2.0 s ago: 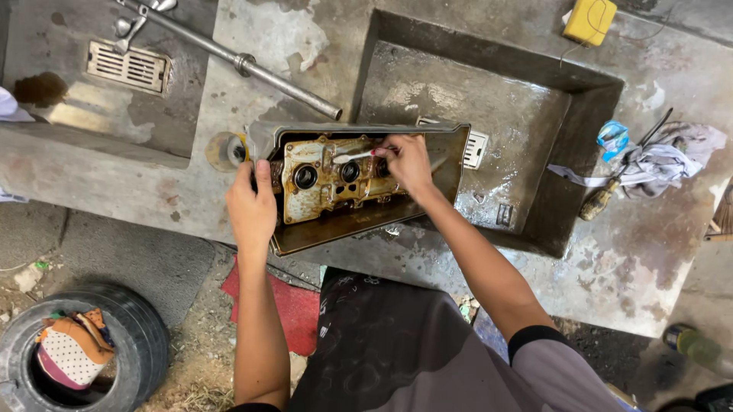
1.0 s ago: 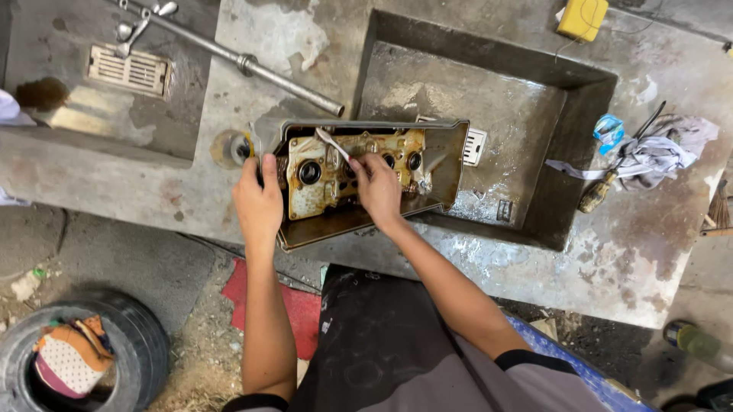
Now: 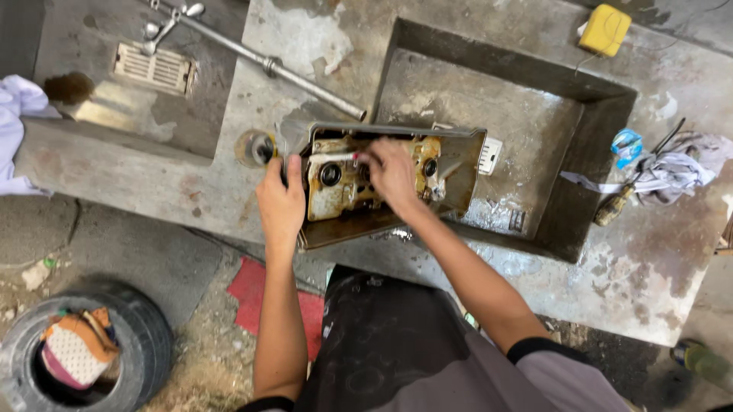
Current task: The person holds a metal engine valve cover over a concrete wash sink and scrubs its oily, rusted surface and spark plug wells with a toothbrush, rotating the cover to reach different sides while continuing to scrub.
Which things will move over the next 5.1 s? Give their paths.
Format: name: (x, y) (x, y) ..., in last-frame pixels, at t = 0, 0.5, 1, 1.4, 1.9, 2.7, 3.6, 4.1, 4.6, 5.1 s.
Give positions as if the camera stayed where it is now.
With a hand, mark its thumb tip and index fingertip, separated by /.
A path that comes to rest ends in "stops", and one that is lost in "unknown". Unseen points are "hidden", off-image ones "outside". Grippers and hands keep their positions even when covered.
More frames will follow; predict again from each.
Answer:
white and red toothbrush: (342, 157) (336, 167) (340, 193) (343, 195) (342, 193) (358, 142) (344, 191) (351, 200) (362, 196) (371, 201)
right hand: (364, 162)/(363, 165) (366, 166)/(363, 169) (356, 200)/(364, 197) (355, 202)/(364, 200) (362, 201)/(367, 197) (342, 172)/(345, 163) (375, 196)/(360, 197) (375, 185)/(369, 182) (380, 180)/(381, 180) (398, 192)/(389, 192)

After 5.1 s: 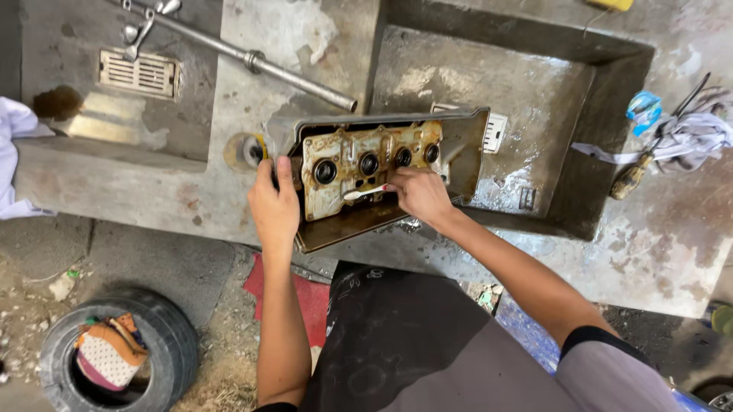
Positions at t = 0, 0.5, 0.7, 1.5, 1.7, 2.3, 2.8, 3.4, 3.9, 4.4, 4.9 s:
white and red toothbrush: (372, 191) (372, 196) (370, 198) (366, 184) (357, 178) (356, 196) (354, 182) (372, 183) (366, 180) (386, 190) (377, 191)
left hand: (284, 158)/(279, 168) (279, 160)/(276, 169) (280, 159)/(276, 165) (276, 163)/(274, 169) (275, 163)/(272, 172) (270, 160)/(269, 169) (267, 157)/(265, 163) (267, 157)/(264, 164) (267, 158)/(264, 165) stops
right hand: (399, 179)/(389, 180) (390, 189)/(384, 189) (398, 189)/(387, 191) (378, 184)/(376, 184) (379, 187)/(373, 189) (380, 191)/(371, 189) (375, 177)/(370, 176) (394, 182)/(391, 180) (388, 181)/(384, 179) (394, 189)/(390, 187) (395, 189)/(390, 189)

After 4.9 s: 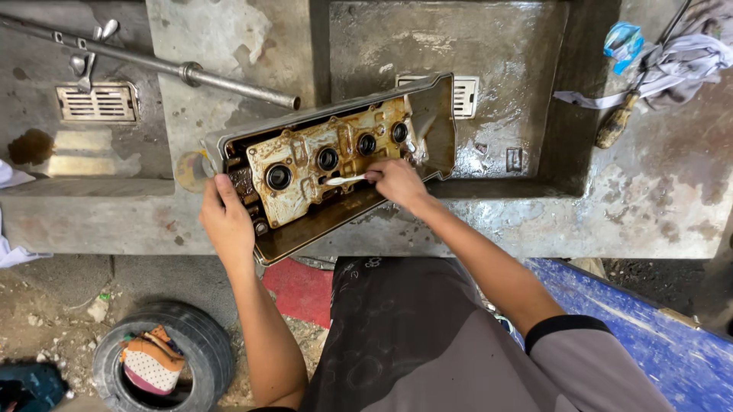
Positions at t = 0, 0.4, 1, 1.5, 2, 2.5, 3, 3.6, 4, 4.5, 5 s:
metal engine valve cover: (337, 164) (336, 163) (316, 161) (315, 157) (335, 157) (333, 162) (320, 164) (314, 163) (312, 165) (316, 165) (320, 165)
white and red toothbrush: (355, 179) (366, 174) (434, 143) (417, 147) (364, 146) (359, 135) (344, 125) (332, 158) (342, 159) (336, 169) (338, 174)
left hand: (220, 175)/(226, 182) (216, 175)/(224, 186) (187, 174)/(197, 180) (190, 166)/(198, 177) (216, 163)/(220, 170) (214, 172)/(220, 178) (193, 177)/(198, 182) (181, 180)/(194, 186) (180, 179)/(194, 188) (184, 180)/(199, 200) (190, 178)/(203, 196)
right hand: (372, 174)/(369, 174) (386, 167)/(384, 169) (444, 146)/(444, 144) (429, 144)/(427, 139) (384, 135)/(373, 136) (386, 137)/(379, 134) (372, 137)/(362, 132) (349, 164)/(351, 164) (366, 161)/(360, 159) (347, 169)/(347, 163) (356, 166)/(354, 167)

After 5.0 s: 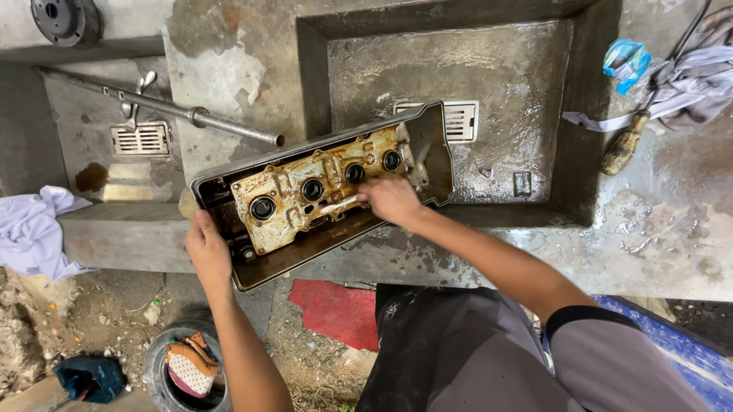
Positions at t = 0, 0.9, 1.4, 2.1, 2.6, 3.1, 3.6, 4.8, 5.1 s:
white and red toothbrush: (345, 201) (372, 194) (376, 196) (430, 163) (376, 164) (391, 153) (403, 151) (413, 161) (408, 159)
right hand: (362, 194)/(361, 194) (402, 188)/(389, 189) (403, 185)/(400, 186) (441, 164)/(443, 161) (395, 167)/(398, 169) (404, 160)/(409, 162) (413, 152)/(420, 153) (420, 168)/(424, 172) (423, 162)/(428, 164)

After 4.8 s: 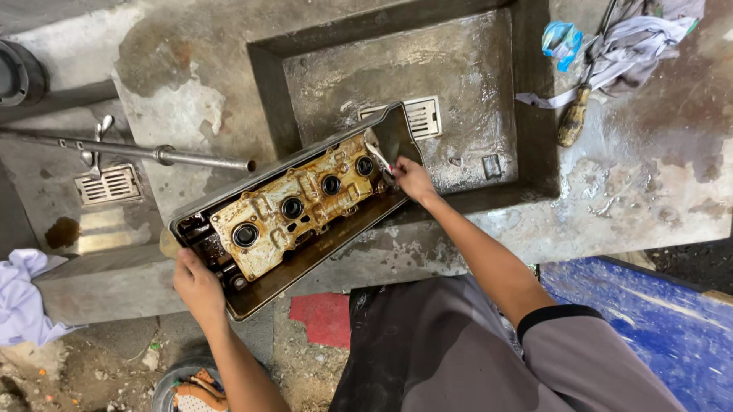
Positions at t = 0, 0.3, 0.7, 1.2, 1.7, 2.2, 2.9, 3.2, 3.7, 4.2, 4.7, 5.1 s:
metal engine valve cover: (300, 211) (300, 211) (309, 207) (311, 199) (310, 199) (308, 199) (311, 202) (311, 204) (313, 206) (315, 203) (313, 203) (322, 199)
white and red toothbrush: (384, 162) (378, 162) (401, 170) (385, 142) (379, 149) (377, 160) (382, 170) (380, 185) (375, 180) (378, 166) (420, 165) (417, 165)
left hand: (183, 249)/(201, 264) (184, 249)/(201, 262) (202, 235)/(211, 243) (213, 219)/(222, 228) (214, 217)/(224, 228) (211, 219)/(220, 225) (210, 223)/(220, 230) (209, 226)/(217, 229) (213, 229)/(219, 232) (214, 224)/(221, 227) (230, 223)/(228, 232) (238, 215)/(229, 226)
right hand: (391, 168)/(396, 171) (393, 162)/(399, 163) (415, 163)/(413, 158) (383, 143)/(391, 141) (382, 153)/(391, 151) (382, 157)/(393, 155) (390, 164)/(388, 161) (386, 173)/(387, 168) (384, 175)/(386, 172) (388, 167)/(386, 164) (443, 155)/(440, 149) (436, 162)/(427, 155)

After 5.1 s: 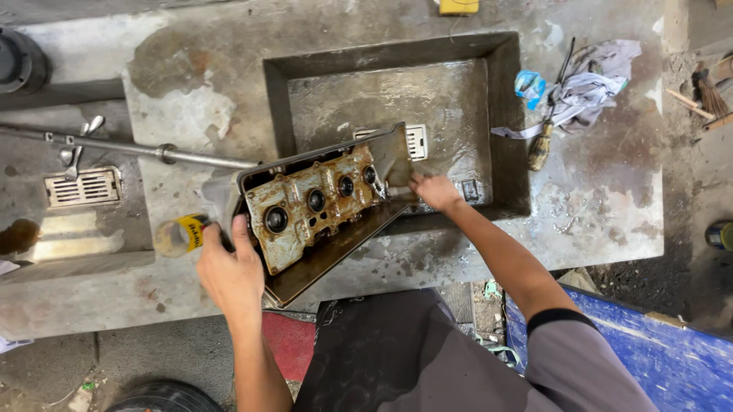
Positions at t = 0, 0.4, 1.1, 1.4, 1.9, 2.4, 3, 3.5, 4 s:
metal engine valve cover: (320, 209) (309, 205) (283, 206) (256, 224) (223, 236) (224, 238) (229, 237) (233, 241) (244, 248)
white and red toothbrush: (400, 190) (383, 168) (356, 179) (355, 181) (345, 203) (348, 212) (353, 220) (356, 223) (382, 233)
left hand: (239, 218)/(224, 230) (216, 208)/(196, 224) (182, 212)/(166, 228) (137, 244)/(138, 265) (85, 271)/(88, 300) (90, 274)/(89, 307) (96, 274)/(96, 297) (100, 275)/(99, 311) (121, 285)/(119, 321)
right hand: (417, 189)/(409, 182) (397, 170)/(393, 165) (359, 183)/(355, 182) (364, 189)/(361, 183) (358, 221)/(356, 218) (362, 226)/(360, 229) (366, 233)/(364, 235) (373, 235)/(371, 239) (397, 239)/(393, 240)

